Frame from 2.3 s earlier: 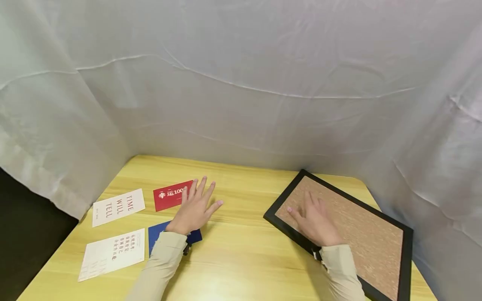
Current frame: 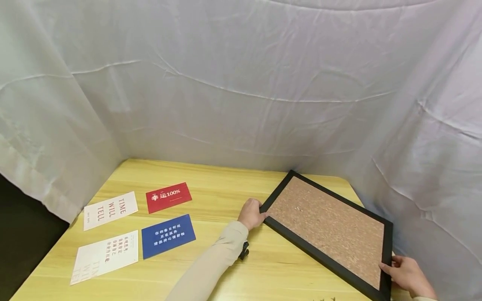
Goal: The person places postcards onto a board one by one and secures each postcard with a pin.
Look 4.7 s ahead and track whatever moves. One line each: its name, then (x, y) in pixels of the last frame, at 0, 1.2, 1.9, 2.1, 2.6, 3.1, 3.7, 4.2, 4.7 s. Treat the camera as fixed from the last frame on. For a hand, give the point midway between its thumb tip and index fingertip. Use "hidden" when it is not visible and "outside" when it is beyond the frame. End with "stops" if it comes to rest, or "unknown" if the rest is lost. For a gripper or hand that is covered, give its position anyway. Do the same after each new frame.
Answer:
black-framed cork board: (329, 228) (312, 226) (301, 224) (297, 223) (287, 220) (278, 219) (268, 218) (263, 218) (264, 217)
left hand: (267, 211) (251, 222) (243, 230) (240, 233) (231, 237) (223, 240) (214, 245) (208, 248) (209, 248)
right hand: (385, 265) (367, 251) (355, 240) (350, 237) (340, 233) (331, 230) (320, 227) (315, 225) (315, 226)

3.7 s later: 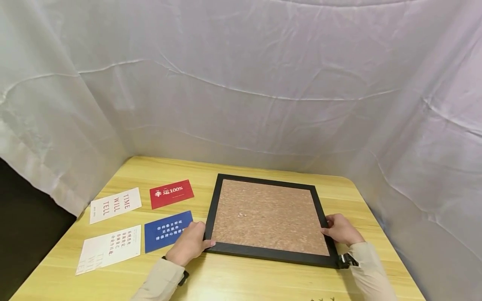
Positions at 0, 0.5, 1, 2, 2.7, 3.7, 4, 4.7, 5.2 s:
left hand: (213, 241) (207, 244) (208, 245) (208, 241) (210, 234) stops
right hand: (322, 227) (316, 224) (316, 225) (324, 214) (319, 209) (317, 214) stops

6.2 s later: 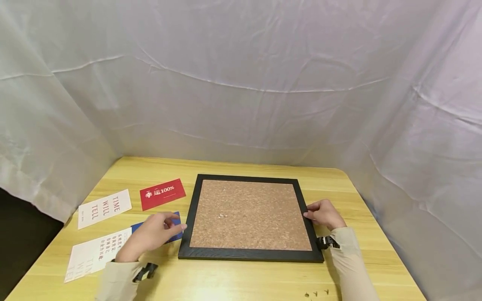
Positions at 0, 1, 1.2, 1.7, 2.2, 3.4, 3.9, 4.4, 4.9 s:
left hand: (184, 222) (151, 175) (147, 177) (148, 191) (149, 196) stops

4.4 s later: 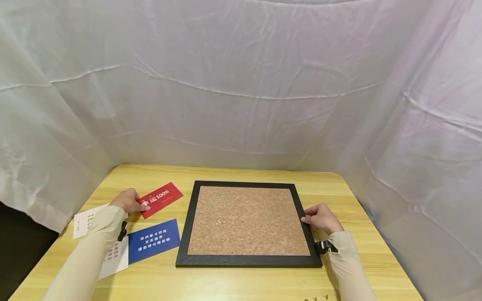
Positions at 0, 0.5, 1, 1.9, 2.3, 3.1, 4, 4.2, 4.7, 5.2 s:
red postcard: (160, 200) (159, 200) (160, 200) (159, 197) (158, 196) (158, 193) (175, 188) (178, 187) (190, 189) (198, 199)
left hand: (145, 206) (143, 205) (145, 205) (141, 197) (140, 197) (140, 195) (156, 188) (160, 188) (172, 188) (182, 195)

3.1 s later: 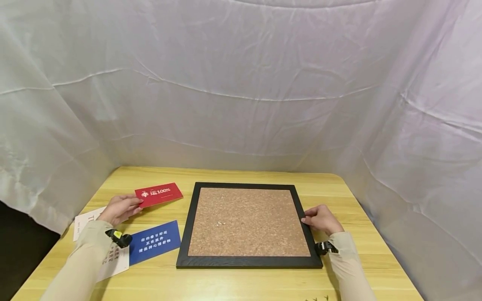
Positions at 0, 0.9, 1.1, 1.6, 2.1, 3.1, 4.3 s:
red postcard: (158, 195) (175, 189) (179, 188) (190, 191) (198, 200) (206, 201) (217, 202)
left hand: (141, 197) (157, 190) (160, 189) (172, 189) (182, 196) (190, 200) (196, 201)

